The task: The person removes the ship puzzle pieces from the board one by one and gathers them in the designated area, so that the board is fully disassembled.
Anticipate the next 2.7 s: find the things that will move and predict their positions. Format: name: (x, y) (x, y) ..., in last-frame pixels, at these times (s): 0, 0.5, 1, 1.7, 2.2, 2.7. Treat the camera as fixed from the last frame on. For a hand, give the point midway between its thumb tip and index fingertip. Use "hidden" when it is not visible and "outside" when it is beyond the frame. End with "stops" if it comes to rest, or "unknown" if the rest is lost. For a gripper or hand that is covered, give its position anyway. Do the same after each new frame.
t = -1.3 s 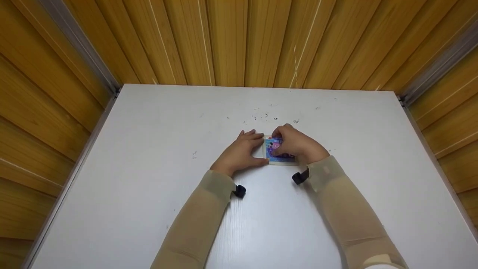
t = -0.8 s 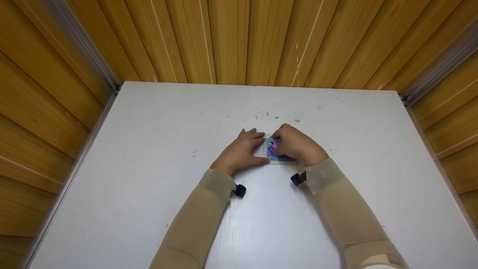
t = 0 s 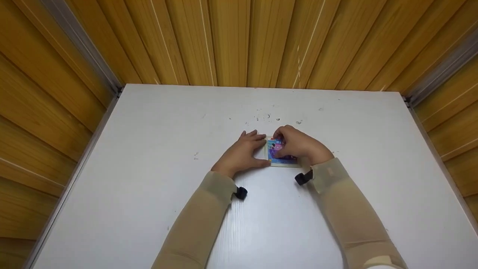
teal corner puzzle piece with dark spot: (271, 143) (271, 143) (272, 143) (271, 143) (272, 141) (289, 126)
right hand: (278, 149) (277, 147) (276, 144) (275, 144) (275, 143) (293, 128)

